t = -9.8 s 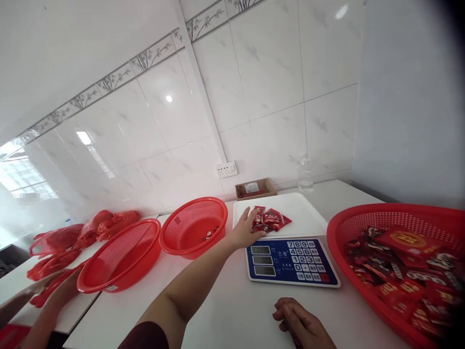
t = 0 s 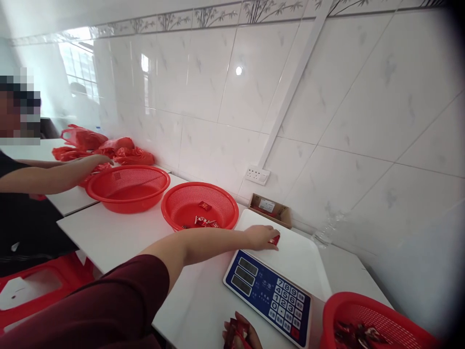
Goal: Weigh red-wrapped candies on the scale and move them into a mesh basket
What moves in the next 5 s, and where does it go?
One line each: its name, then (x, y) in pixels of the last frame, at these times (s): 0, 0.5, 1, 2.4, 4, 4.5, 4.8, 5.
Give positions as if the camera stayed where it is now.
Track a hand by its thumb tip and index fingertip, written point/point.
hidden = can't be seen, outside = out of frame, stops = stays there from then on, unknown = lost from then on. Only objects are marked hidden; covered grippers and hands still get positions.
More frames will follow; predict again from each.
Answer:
small pile of red-wrapped candies: (275, 238) (203, 226) stops
pair of red-and-white wrapped candies: hidden hidden (274, 308) (260, 236) (263, 243) stops
left hand: (280, 249)/(278, 236) (226, 219)/(226, 207) (231, 308)/(237, 307) (231, 282)/(228, 291) stops

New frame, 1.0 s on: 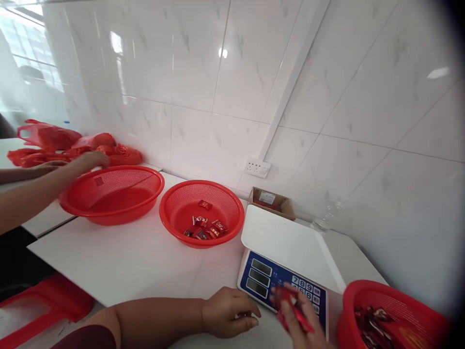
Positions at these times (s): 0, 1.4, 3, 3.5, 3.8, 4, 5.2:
pair of red-and-white wrapped candies: (290, 306) (265, 231) (269, 238) stops
left hand: (257, 325)/(261, 320) (250, 293)/(247, 301) (250, 294)/(247, 303) stops
right hand: (289, 288)/(289, 277) (265, 233)/(269, 227) unknown

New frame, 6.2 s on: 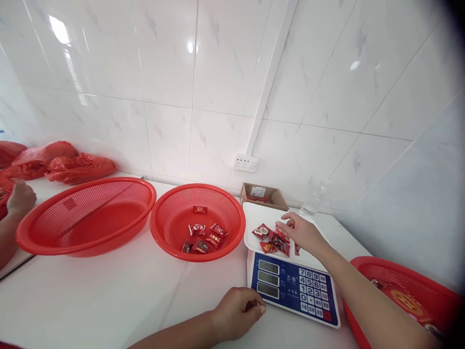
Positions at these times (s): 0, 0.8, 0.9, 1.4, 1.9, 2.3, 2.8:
handful of red and dark wrapped candies: (281, 243) (281, 243) (281, 243) (281, 243) (281, 243) (268, 242) (266, 244)
right hand: (277, 221)/(281, 221) (273, 221)/(275, 221) (273, 228)/(272, 226) (279, 203)/(275, 206) (269, 220)/(266, 220) (254, 228)/(256, 218) (257, 231)/(259, 226)

